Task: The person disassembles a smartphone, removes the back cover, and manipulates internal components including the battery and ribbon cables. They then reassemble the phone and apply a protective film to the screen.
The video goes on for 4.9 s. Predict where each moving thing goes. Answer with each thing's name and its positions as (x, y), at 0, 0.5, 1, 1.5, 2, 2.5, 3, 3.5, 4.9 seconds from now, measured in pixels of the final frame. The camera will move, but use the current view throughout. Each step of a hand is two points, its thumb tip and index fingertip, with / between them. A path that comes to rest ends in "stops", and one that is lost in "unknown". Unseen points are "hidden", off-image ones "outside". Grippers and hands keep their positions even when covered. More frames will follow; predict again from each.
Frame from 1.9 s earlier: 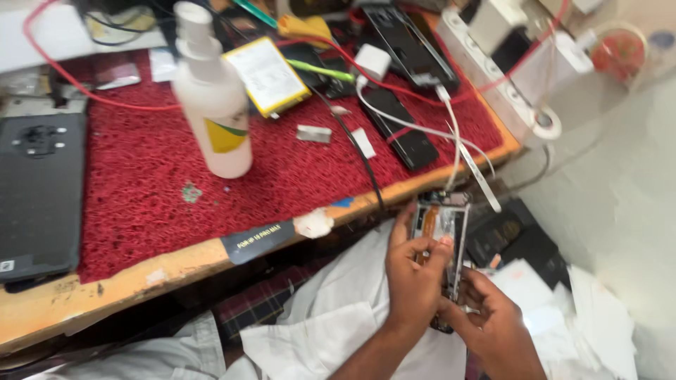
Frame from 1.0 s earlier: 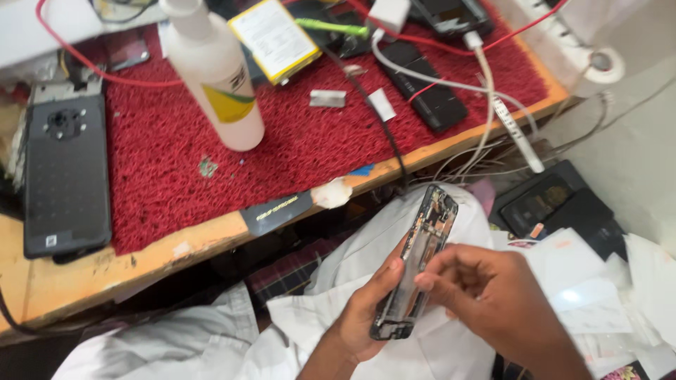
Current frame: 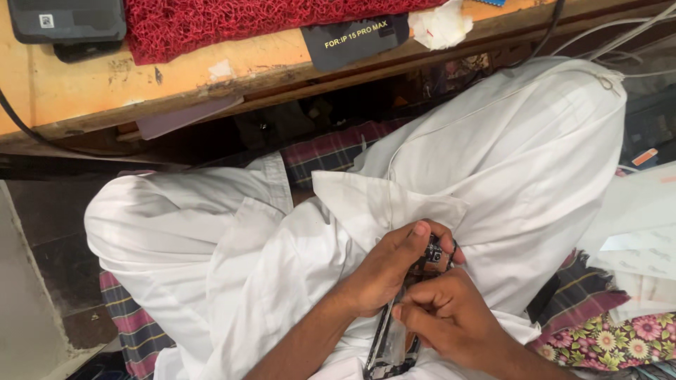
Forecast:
left hand: (417, 221)/(449, 251) (415, 217)/(452, 251) (411, 207)/(452, 242) (417, 225)/(455, 262) (411, 229)/(452, 265) (399, 216)/(442, 251) (400, 210)/(445, 241) (390, 208)/(435, 232) (390, 219)/(438, 245)
right hand: (396, 311)/(420, 334) (396, 313)/(423, 336) (395, 308)/(412, 320) (404, 309)/(405, 326) (403, 314)/(416, 339) (397, 314)/(417, 317) (384, 338)/(407, 333) (389, 342)/(392, 311) (395, 321)/(421, 345)

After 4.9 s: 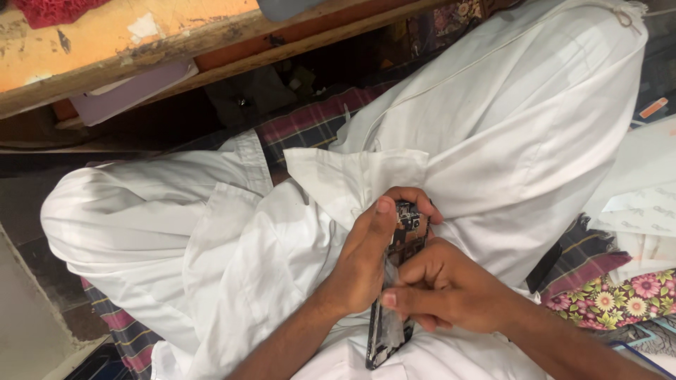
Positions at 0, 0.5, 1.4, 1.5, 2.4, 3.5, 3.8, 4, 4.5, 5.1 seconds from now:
opened black smartphone: (397, 283) (405, 290) (398, 283) (395, 283) (382, 275) (384, 272) (390, 273) (394, 275) (400, 279) (404, 279)
left hand: (376, 194)/(429, 217) (401, 204)/(447, 233) (392, 192)/(438, 217) (391, 194)/(436, 218) (337, 193)/(402, 202) (345, 192)/(403, 194) (354, 189)/(412, 197) (363, 190)/(418, 200) (378, 196)/(427, 204) (382, 197)/(432, 208)
right hand: (389, 299)/(418, 321) (397, 307)/(436, 330) (394, 288)/(409, 296) (395, 286)/(405, 298) (393, 319)/(409, 333) (382, 337)/(403, 349) (389, 328)/(411, 347) (393, 329)/(423, 349) (400, 330)/(435, 347) (409, 335)/(432, 347)

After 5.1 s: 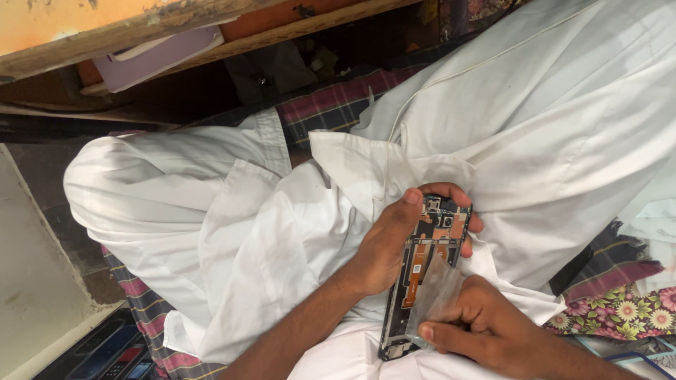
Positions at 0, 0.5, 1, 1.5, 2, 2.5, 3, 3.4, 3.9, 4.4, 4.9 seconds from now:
opened black smartphone: (426, 275) (425, 275) (417, 268) (399, 256) (382, 218) (385, 217) (409, 217) (410, 219) (415, 223) (417, 219) (411, 211)
left hand: (410, 188)/(462, 203) (412, 187)/(465, 203) (401, 180)/(459, 202) (357, 170)/(427, 178) (298, 135)/(376, 117) (288, 116)/(377, 98) (309, 117)/(422, 95) (328, 130)/(442, 100) (346, 147)/(458, 105) (357, 139)/(464, 105) (345, 114)/(452, 84)
right hand: (425, 332)/(447, 345) (430, 332)/(469, 347) (457, 324)/(480, 344) (448, 298)/(473, 324) (405, 269)/(405, 239) (458, 274)/(445, 241) (433, 207)/(440, 189) (420, 204)/(423, 189) (419, 209)/(433, 202) (418, 207)/(437, 193) (407, 226)/(435, 205)

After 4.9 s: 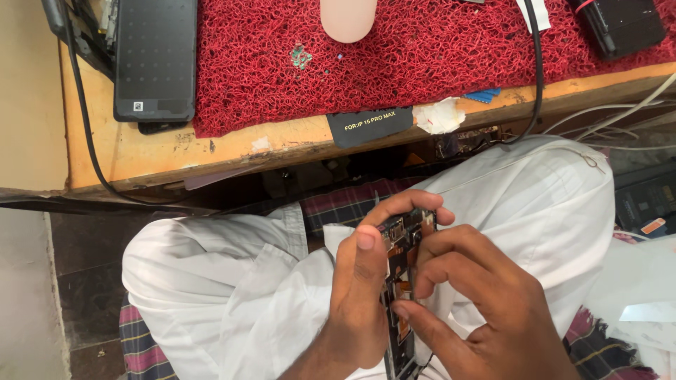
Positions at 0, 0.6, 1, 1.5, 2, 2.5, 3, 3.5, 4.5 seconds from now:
left hand: (357, 227)/(430, 205) (354, 213)/(426, 196) (353, 202)/(424, 192) (355, 197)/(424, 189) (357, 195)/(424, 187) (360, 192)/(428, 188) (357, 187)/(428, 185) (364, 188)/(436, 190) (362, 183)/(439, 187)
right hand: (403, 310)/(424, 293) (401, 284)/(410, 271) (409, 280)/(409, 263) (409, 268)/(412, 257) (406, 272)/(401, 255) (419, 275)/(407, 265) (417, 282)/(414, 271) (416, 281)/(411, 263) (425, 313)/(426, 304)

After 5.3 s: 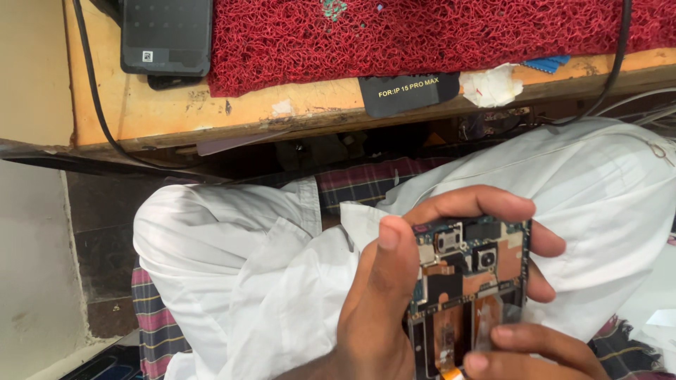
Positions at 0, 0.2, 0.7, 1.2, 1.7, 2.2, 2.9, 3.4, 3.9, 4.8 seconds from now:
opened black smartphone: (465, 322) (469, 324) (466, 320) (486, 344) (488, 349) (479, 328) (469, 312) (445, 286) (434, 269) (495, 256)
left hand: (376, 214)/(511, 214) (378, 210)/(513, 215) (373, 203)/(506, 206) (380, 281)/(536, 254) (385, 320)/(538, 260) (398, 230)/(526, 220) (385, 198)/(507, 192) (364, 185)/(461, 168) (344, 188)/(424, 152) (531, 265)/(470, 132)
right hand: (483, 364)/(480, 361) (481, 370)/(477, 367) (480, 369)/(479, 363) (474, 368)/(476, 362) (468, 372)/(472, 367) (471, 368)/(483, 371) (495, 375)/outside (485, 327)/(498, 319) (424, 345)/(455, 305) (535, 279)/(500, 241)

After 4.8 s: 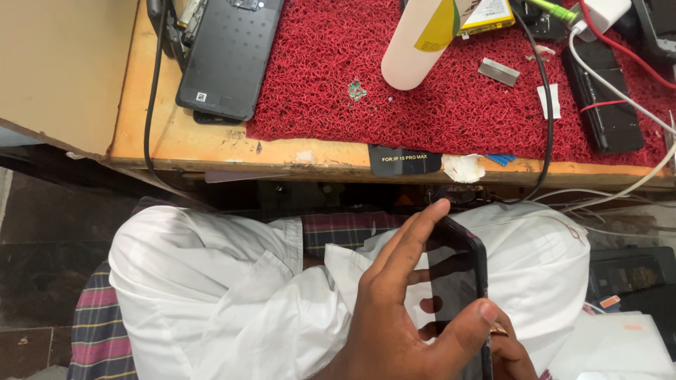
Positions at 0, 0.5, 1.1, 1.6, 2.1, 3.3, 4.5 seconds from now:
opened black smartphone: (458, 301) (457, 299) (452, 299) (461, 309) (407, 336) (411, 341) outside
left hand: (484, 308)/(444, 203) (488, 308)/(445, 202) (486, 309)/(443, 203) (487, 323)/(449, 229) (394, 345)/(401, 282) (399, 351)/(393, 282) outside/(428, 372)
right hand: (483, 338)/(456, 300) (488, 370)/(476, 338) (488, 370)/(472, 334) (465, 355)/(476, 339) (451, 344)/(448, 330) (426, 345)/(423, 331) outside/(455, 366)

